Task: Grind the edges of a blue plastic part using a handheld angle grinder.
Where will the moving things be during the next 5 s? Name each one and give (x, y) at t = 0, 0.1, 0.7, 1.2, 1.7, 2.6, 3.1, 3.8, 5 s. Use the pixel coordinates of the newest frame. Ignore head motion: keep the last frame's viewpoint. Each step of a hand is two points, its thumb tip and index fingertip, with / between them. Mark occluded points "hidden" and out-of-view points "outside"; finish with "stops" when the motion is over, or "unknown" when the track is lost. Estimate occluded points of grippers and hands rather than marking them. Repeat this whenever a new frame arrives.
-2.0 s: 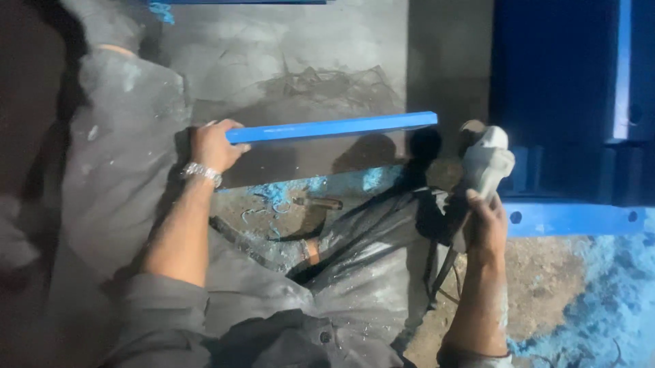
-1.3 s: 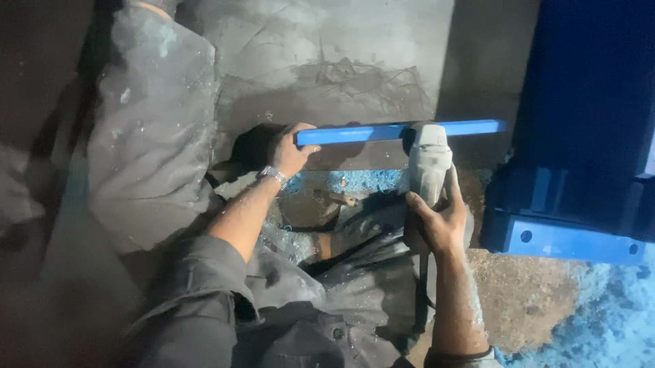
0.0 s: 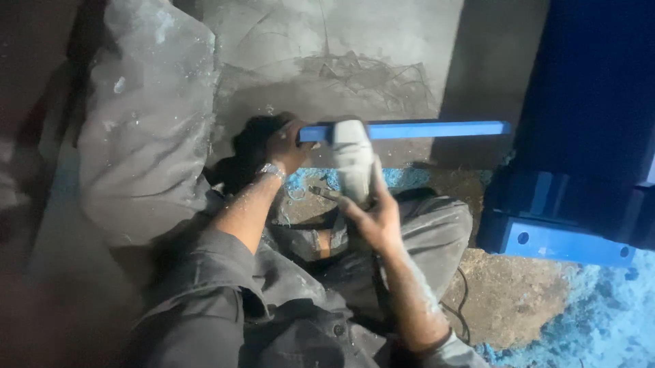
blue plastic bar with two holes: (403, 131) (403, 133) (407, 131) (401, 129) (409, 128) (416, 133) (411, 133) (409, 128) (355, 145)
handheld angle grinder: (355, 176) (342, 178) (358, 172) (372, 168) (336, 179) (326, 174) (384, 174) (476, 169) (384, 192)
left hand: (315, 142)/(308, 126) (314, 142)/(309, 126) (317, 143)/(311, 126) (316, 143)/(310, 125) (311, 146)/(308, 126) (311, 140)/(312, 133) (322, 141)/(319, 124) (320, 145)/(313, 130) (299, 143)/(306, 138)
right hand: (347, 202)/(387, 160) (334, 204)/(369, 159) (351, 197)/(386, 158) (353, 192)/(389, 152) (325, 210)/(355, 162) (315, 201)/(343, 153) (372, 191)/(402, 160) (460, 177)/(482, 153) (372, 212)/(401, 174)

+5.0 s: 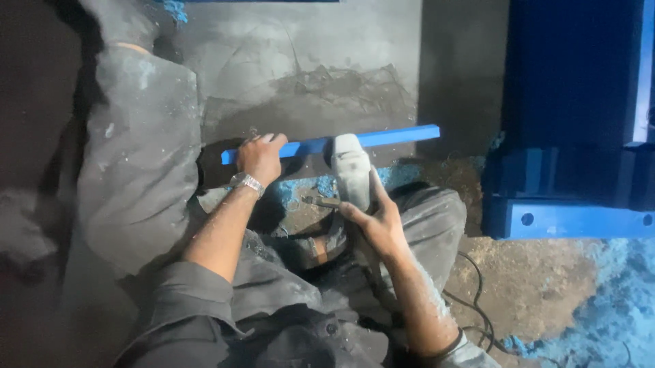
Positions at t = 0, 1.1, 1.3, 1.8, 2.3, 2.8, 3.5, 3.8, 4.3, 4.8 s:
blue plastic bar with two holes: (330, 145) (323, 138) (330, 114) (337, 93) (303, 128) (299, 127) (292, 124) (292, 125) (304, 135) (318, 133)
handheld angle grinder: (354, 186) (484, 210) (509, 220) (475, 252) (426, 253) (400, 248) (379, 251) (392, 256) (431, 295) (369, 300)
left hand: (275, 151)/(281, 146) (355, 140)/(358, 127) (358, 125)/(356, 102) (317, 99)/(310, 74) (329, 172)/(321, 144) (329, 176)/(324, 144) (320, 178)/(322, 147) (325, 181)/(319, 149) (323, 207)/(325, 169) (335, 200)/(335, 173)
right hand: (343, 207)/(369, 167) (473, 224)/(498, 197) (491, 241)/(523, 215) (460, 281)/(497, 235) (399, 300)/(439, 243) (376, 296)/(422, 235) (359, 304)/(406, 238) (367, 314)/(412, 242) (414, 345)/(448, 282) (358, 358)/(393, 275)

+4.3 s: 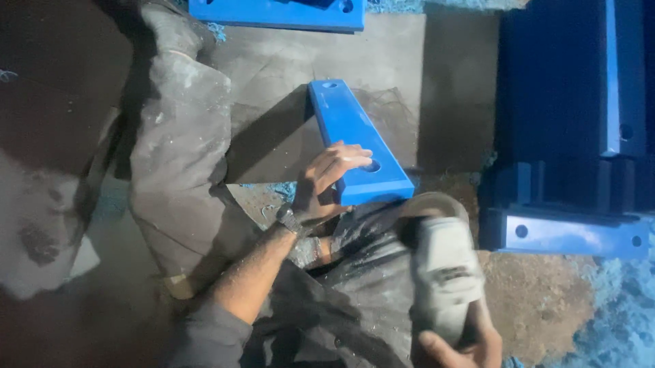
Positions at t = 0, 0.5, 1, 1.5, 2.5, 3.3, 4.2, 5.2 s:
blue plastic bar with two holes: (352, 133) (362, 133) (347, 121) (346, 99) (348, 145) (354, 146) (351, 149) (381, 156)
handheld angle grinder: (446, 286) (393, 283) (479, 281) (464, 266) (457, 201) (448, 188) (469, 197) (366, 192)
left hand: (360, 196)/(367, 162) (371, 190)/(372, 168) (326, 155)/(339, 136) (348, 112)/(341, 81) (270, 153)/(265, 135) (281, 155)/(275, 141) (283, 158)/(278, 143) (293, 167)/(296, 153)
right hand: (431, 329)/(462, 276) (382, 332)/(414, 264) (459, 305)/(490, 270) (449, 288)/(478, 252) (444, 214)/(473, 193) (435, 196)/(467, 174) (453, 201)/(481, 184) (357, 215)/(388, 183)

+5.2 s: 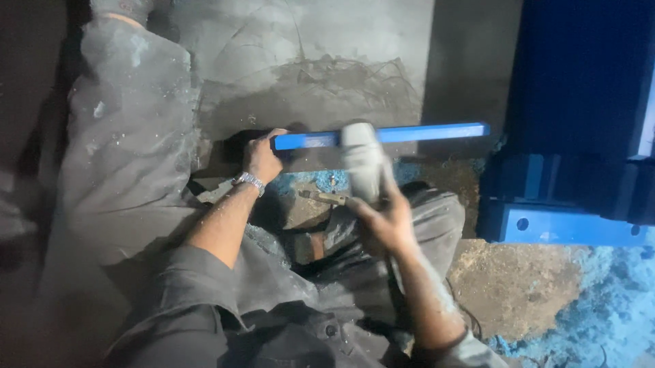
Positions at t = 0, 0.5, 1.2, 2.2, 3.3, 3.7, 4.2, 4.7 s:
blue plastic bar with two holes: (381, 136) (380, 138) (383, 136) (381, 137) (343, 140) (337, 143) (335, 143) (329, 137)
handheld angle grinder: (364, 178) (416, 180) (328, 182) (318, 187) (368, 197) (354, 186) (431, 183) (494, 211)
left hand: (284, 150)/(287, 135) (293, 151)/(290, 135) (292, 152)/(288, 134) (289, 153)/(289, 134) (275, 151)/(275, 135) (278, 142)/(282, 140) (289, 150)/(284, 143) (337, 149)/(335, 131)
right hand: (355, 203)/(389, 167) (400, 195)/(421, 172) (319, 209)/(346, 164) (309, 211)/(335, 167) (357, 221)/(384, 177) (342, 207)/(370, 166) (420, 193)/(443, 166) (486, 221)/(513, 202)

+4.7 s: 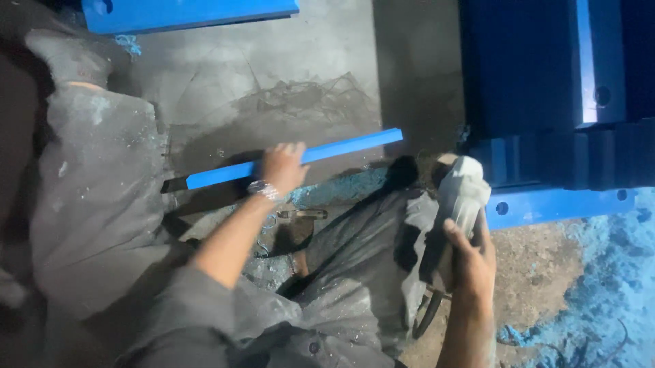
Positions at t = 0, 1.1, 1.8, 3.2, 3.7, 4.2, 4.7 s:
blue plastic bar with two holes: (296, 158) (262, 133) (251, 135) (243, 134) (242, 135) (250, 136) (265, 141)
handheld angle grinder: (456, 215) (421, 282) (363, 283) (319, 282) (330, 284) (334, 289) (370, 310)
left hand: (306, 169)/(301, 152) (261, 143)/(240, 122) (260, 155)/(255, 144) (274, 171)/(256, 147) (274, 173)/(256, 150) (275, 174)/(260, 149) (285, 184)/(276, 164)
right hand: (448, 226)/(475, 202) (409, 300)/(443, 241) (363, 299)/(406, 233) (335, 308)/(377, 236) (344, 312)/(385, 242) (345, 314)/(387, 239) (370, 341)/(402, 270)

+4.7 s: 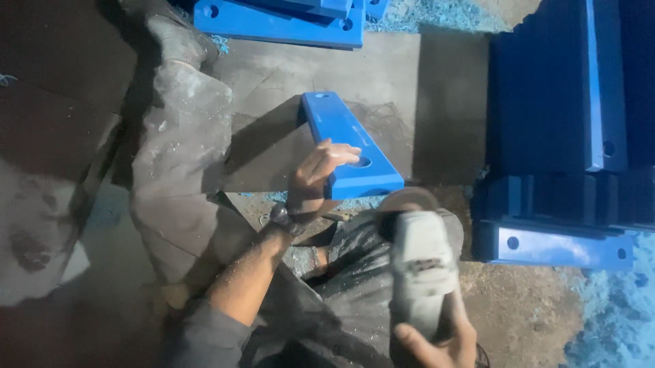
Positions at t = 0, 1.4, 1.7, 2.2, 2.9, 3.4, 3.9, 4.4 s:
blue plastic bar with two holes: (346, 139) (339, 131) (329, 123) (303, 139) (280, 146) (322, 164) (329, 153) (333, 152)
handheld angle grinder: (424, 281) (496, 190) (467, 155) (459, 146) (455, 152) stops
small utility knife: (334, 216) (334, 216) (334, 216) (334, 216) (334, 216) (338, 203) (376, 187) (416, 155)
left hand: (352, 177)/(352, 158) (330, 161)/(322, 143) (324, 164)/(305, 134) (266, 196)/(276, 176) (227, 194)/(219, 184) (256, 180)/(255, 173) (256, 152)/(238, 132) (334, 173)/(331, 136)
right hand: (402, 324)/(433, 271) (496, 221)/(487, 193) (452, 179)/(481, 148) (455, 180)/(466, 150) (416, 184)/(425, 166) (339, 218)/(337, 200) (375, 195)/(377, 190) (408, 156)/(414, 153)

